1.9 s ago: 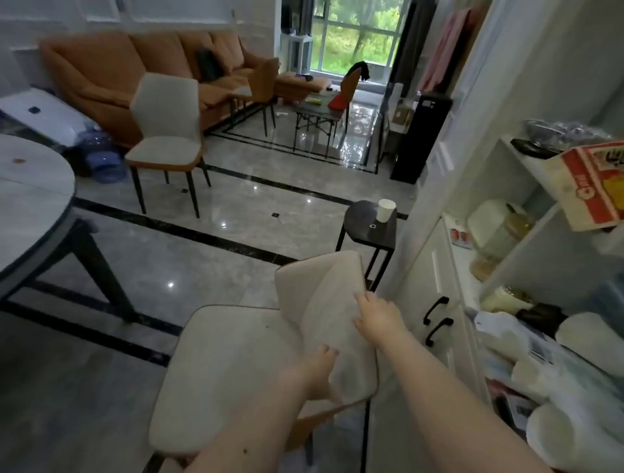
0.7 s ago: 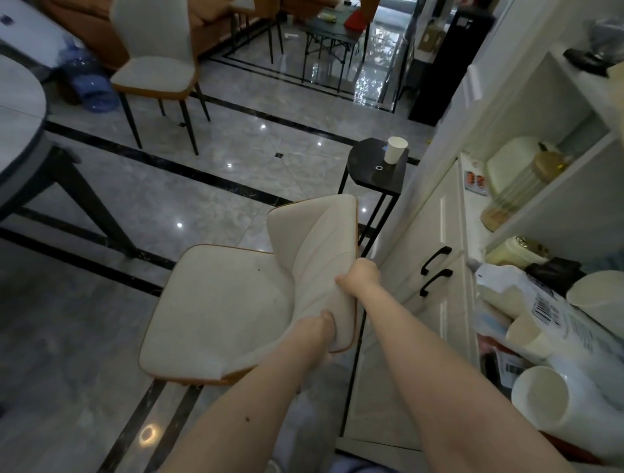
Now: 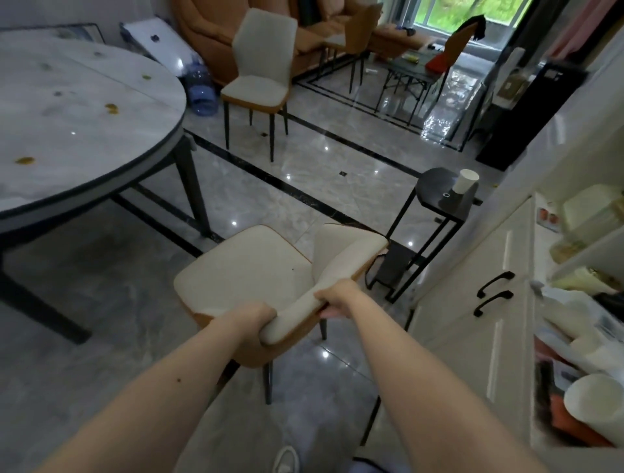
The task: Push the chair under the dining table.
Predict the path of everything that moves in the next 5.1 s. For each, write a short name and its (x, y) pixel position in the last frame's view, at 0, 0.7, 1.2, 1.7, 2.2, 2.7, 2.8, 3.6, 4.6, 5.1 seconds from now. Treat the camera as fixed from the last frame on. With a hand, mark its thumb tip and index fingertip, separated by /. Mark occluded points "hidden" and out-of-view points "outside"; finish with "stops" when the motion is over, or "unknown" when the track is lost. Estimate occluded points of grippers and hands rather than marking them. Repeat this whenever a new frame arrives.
cream and orange dining chair: (278, 288) (273, 289) (274, 283) (274, 283) (274, 283) (274, 283) (274, 283) (268, 273) (254, 245) (257, 242)
left hand: (269, 349)/(273, 325) (259, 322)/(251, 316) (253, 289)/(245, 276) (218, 300)/(212, 297) (242, 307)/(231, 305) (297, 289)/(288, 302) (309, 286)/(297, 301) (296, 295)/(291, 286) (289, 248)/(280, 245) (294, 248)/(281, 247)
right hand: (315, 296)/(325, 299) (305, 265)/(311, 265) (298, 252)/(300, 249) (314, 241)/(305, 233) (311, 261)/(306, 258) (309, 282)/(306, 285) (318, 286)/(306, 284) (316, 284)/(310, 277) (306, 246)/(297, 234) (315, 240)/(308, 222)

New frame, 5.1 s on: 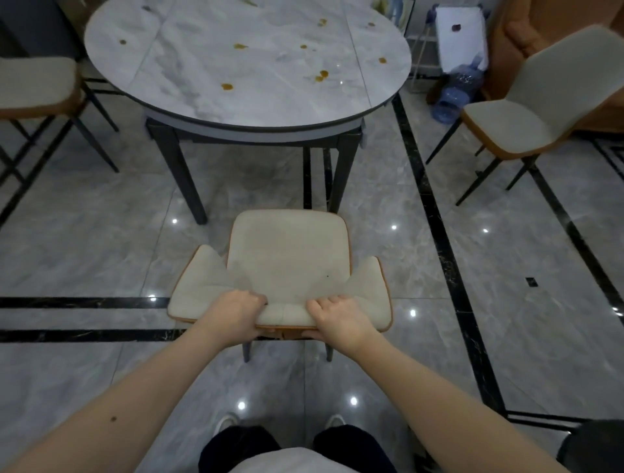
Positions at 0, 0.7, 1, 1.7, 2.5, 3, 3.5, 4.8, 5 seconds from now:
cream and orange dining chair: (288, 275) (283, 260) (279, 250) (260, 229) (250, 199) (252, 196) (253, 198) (256, 194) (256, 190)
left hand: (267, 325)/(263, 309) (268, 293)/(262, 283) (271, 276)/(264, 265) (243, 240)/(233, 232) (233, 198)/(224, 191) (234, 195)/(226, 188) (232, 202)/(224, 190) (227, 193)/(228, 180) (228, 189)/(228, 175)
right hand: (305, 340)/(317, 314) (311, 290)/(304, 274) (300, 279)/(305, 263) (274, 256)/(281, 237) (254, 201)/(259, 190) (254, 200)/(263, 189) (258, 204)/(264, 190) (276, 193)/(273, 175) (277, 190)/(273, 171)

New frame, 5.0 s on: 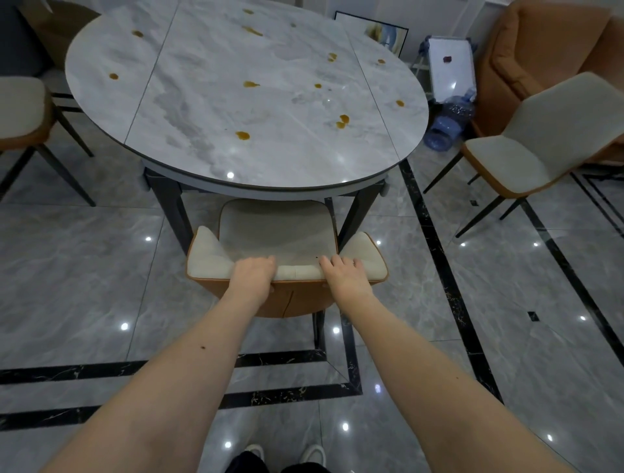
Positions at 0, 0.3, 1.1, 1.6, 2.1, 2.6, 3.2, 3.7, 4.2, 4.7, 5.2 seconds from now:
cream and orange dining chair: (285, 261) (285, 253) (246, 234) (250, 232) (253, 224) (247, 225) (229, 247) stops
left hand: (268, 282)/(267, 264) (268, 266)/(268, 253) (226, 237)/(230, 225) (229, 232)/(234, 220) (234, 224)/(240, 212) (296, 235)/(291, 215) (455, 242)/(444, 225) (533, 206)/(525, 194) (606, 173)/(595, 165) outside outside
right hand: (328, 283)/(322, 259) (327, 272)/(320, 248) (283, 256)/(279, 225) (286, 248)/(283, 218) (289, 239)/(288, 213) (326, 240)/(328, 214) (483, 256)/(489, 238) (561, 222)/(568, 211) outside outside outside

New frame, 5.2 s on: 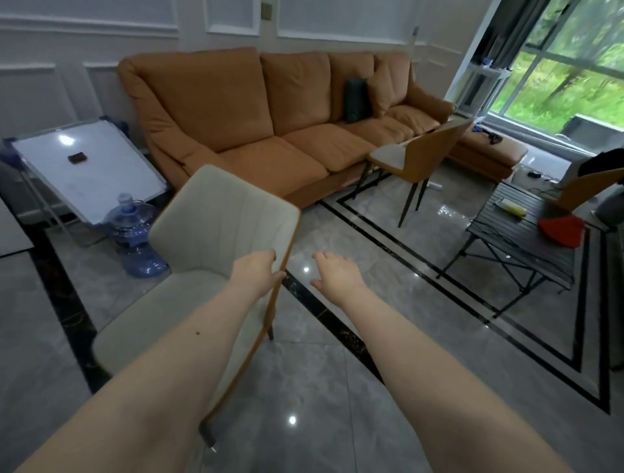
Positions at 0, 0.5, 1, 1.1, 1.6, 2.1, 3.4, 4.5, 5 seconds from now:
cream and orange dining chair: (195, 283) (195, 283) (195, 283) (195, 283) (195, 283) (207, 285) (192, 302) (27, 385) outside
left hand: (286, 268)/(271, 258) (288, 207)/(277, 207) (256, 191)/(247, 197) (247, 191)/(241, 198) (229, 194)/(226, 205) (245, 197)/(254, 205) (249, 216)/(242, 223) (77, 294)/(61, 302) outside
right hand: (310, 276)/(315, 254) (313, 205)/(308, 192) (279, 179)/(266, 173) (270, 176)/(256, 172) (235, 178)/(224, 182) (236, 182)/(225, 187) (221, 196)/(215, 201) (53, 253)/(42, 258) outside

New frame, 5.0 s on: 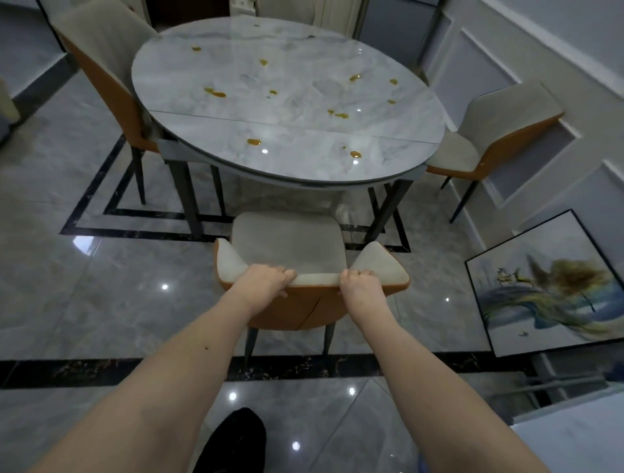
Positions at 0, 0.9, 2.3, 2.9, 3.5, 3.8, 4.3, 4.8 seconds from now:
cream and orange dining chair: (297, 273) (300, 215) (309, 209) (312, 205) (311, 207) (309, 208) (321, 204) (338, 204)
left hand: (288, 286)/(288, 274) (287, 209)/(292, 199) (302, 208)/(305, 200) (307, 208)/(310, 199) (303, 213)/(306, 201) (301, 214)/(306, 199) (338, 198)/(331, 190) (451, 194)/(441, 194)
right hand: (347, 291)/(353, 282) (336, 212)/(337, 206) (353, 209)/(349, 205) (358, 210)/(355, 202) (347, 217)/(350, 204) (352, 220)/(352, 200) (369, 212)/(371, 200) (475, 228)/(482, 215)

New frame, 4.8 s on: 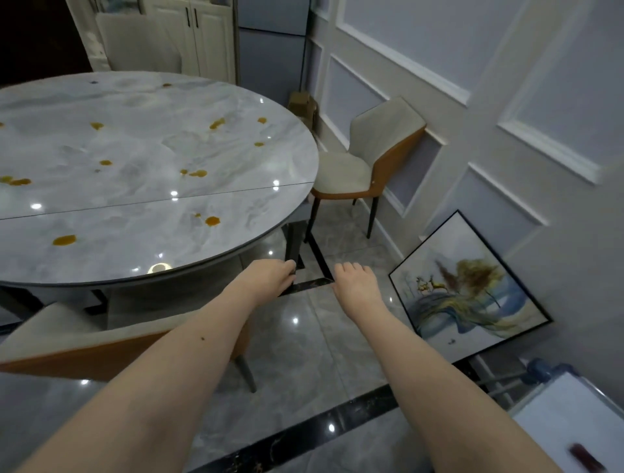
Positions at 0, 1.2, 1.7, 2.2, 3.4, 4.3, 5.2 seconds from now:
left hand: (296, 272)/(289, 271) (404, 152)/(399, 155) (416, 120)/(411, 124) (416, 109)/(411, 110) (416, 133)/(411, 130) (400, 144)/(394, 143) (403, 136)/(394, 137)
right hand: (338, 300)/(341, 284) (425, 158)/(424, 156) (431, 127)/(430, 126) (428, 108)/(423, 106) (412, 114)/(409, 116) (406, 119)/(404, 113) (393, 129)/(394, 134)

